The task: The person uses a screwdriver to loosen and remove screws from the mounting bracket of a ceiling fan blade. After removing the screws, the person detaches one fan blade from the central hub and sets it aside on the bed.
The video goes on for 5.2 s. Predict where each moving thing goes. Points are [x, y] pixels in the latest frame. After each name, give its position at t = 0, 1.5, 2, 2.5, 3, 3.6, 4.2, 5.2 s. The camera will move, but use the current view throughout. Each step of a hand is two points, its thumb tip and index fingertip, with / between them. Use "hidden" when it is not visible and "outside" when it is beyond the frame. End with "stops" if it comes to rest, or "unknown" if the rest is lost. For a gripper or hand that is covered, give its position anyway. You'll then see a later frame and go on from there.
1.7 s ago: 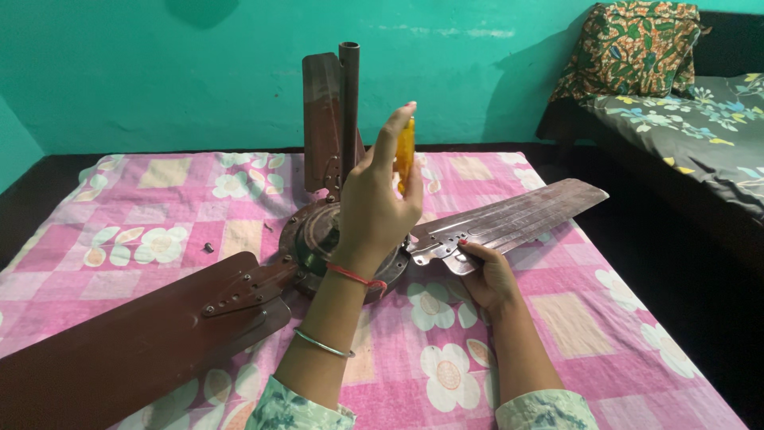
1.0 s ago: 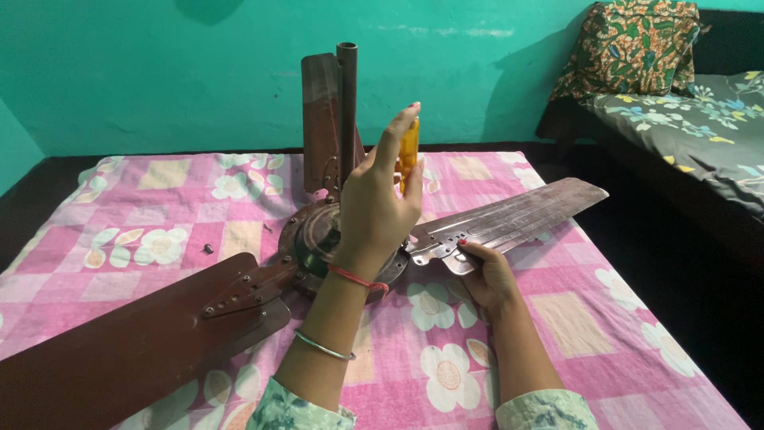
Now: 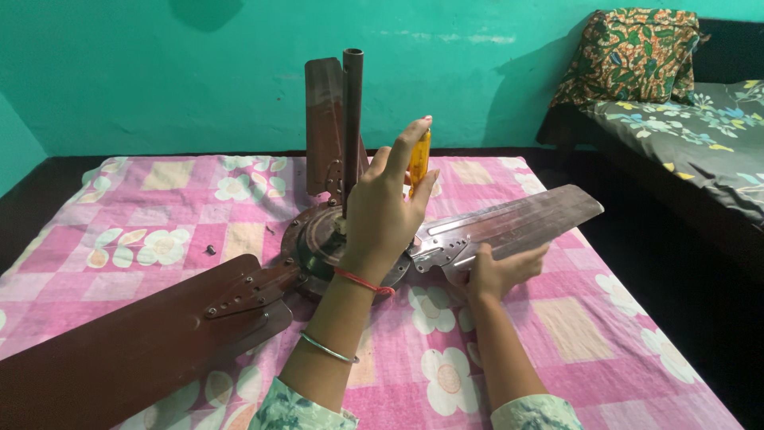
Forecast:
yellow-handled screwdriver: [417, 179] [375, 147] [158, 112] [153, 199] [148, 229] [245, 208] [387, 319] [392, 344]
small metal screw: hidden [402, 232] [280, 244] [214, 237] [222, 252] stops
left hand: [438, 173]/[424, 117] [388, 138]/[348, 73] [146, 89]/[34, 32] [164, 193]/[177, 183] [164, 223]/[184, 211] [268, 232]/[285, 210] [432, 338]/[452, 319] [426, 302]/[413, 307]
right hand: [489, 248]/[551, 243] [402, 239]/[401, 223] [278, 261]/[268, 244] [211, 239]/[203, 232] [222, 248]/[209, 242] [309, 250]/[293, 243] [483, 252]/[509, 230] [501, 254]/[522, 249]

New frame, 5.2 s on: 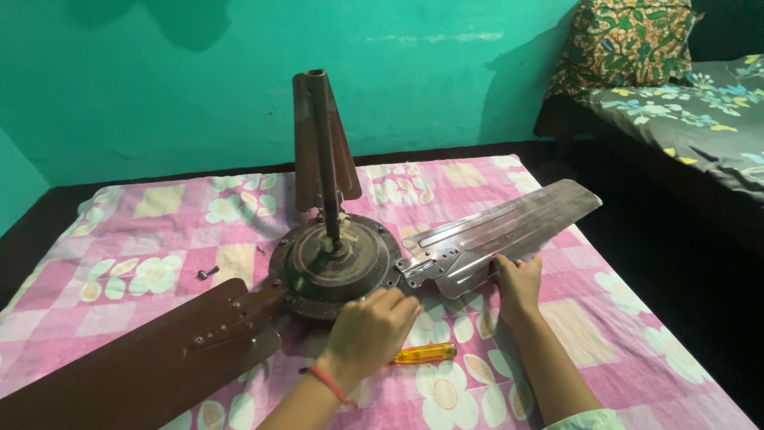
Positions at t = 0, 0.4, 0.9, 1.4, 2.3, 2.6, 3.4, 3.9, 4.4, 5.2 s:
brown fan blade: [507, 235] [507, 236] [500, 246] [496, 238] [417, 120] [266, 84] outside [12, 248] [64, 287] [73, 326]
left hand: [419, 312]/[406, 318] [427, 249]/[422, 234] [432, 272]/[426, 252] [437, 260]/[429, 243] [367, 156]/[357, 140] [198, 96]/[184, 72] outside outside [33, 319]/[12, 304] [143, 281]/[95, 243]
right hand: [497, 255]/[519, 248] [499, 261]/[506, 250] [508, 258]/[508, 257] [502, 253]/[501, 251] [427, 165]/[431, 142] [292, 112]/[299, 66] outside [26, 323]/[35, 286] [51, 314]/[73, 316] [166, 286]/[171, 240]

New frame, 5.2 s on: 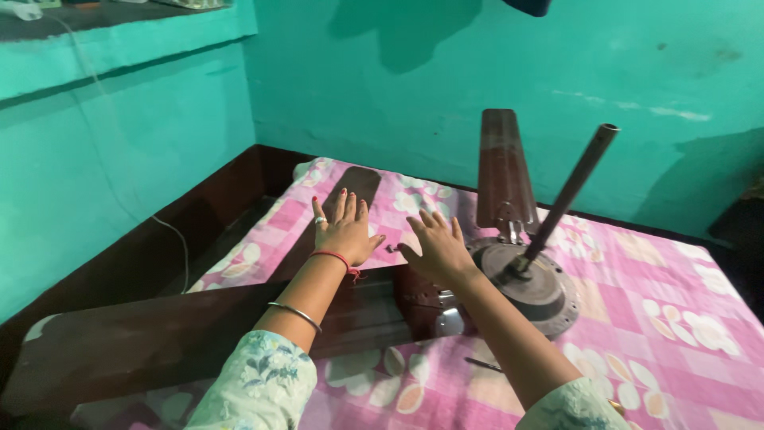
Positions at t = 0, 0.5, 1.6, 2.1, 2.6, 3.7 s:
brown ceiling fan with downrod: [521, 284] [505, 277] [505, 282] [507, 284] [506, 285] [503, 280]
left hand: [383, 238]/[361, 200] [491, 251]/[462, 213] [523, 304]/[507, 278] [497, 337]/[519, 325] [484, 332]/[499, 318] [467, 308]/[482, 296]
right hand: [402, 248]/[412, 216] [537, 274]/[533, 266] [557, 357]/[560, 326] [551, 350]/[550, 328] [567, 343]/[566, 323] [561, 355]/[553, 331]

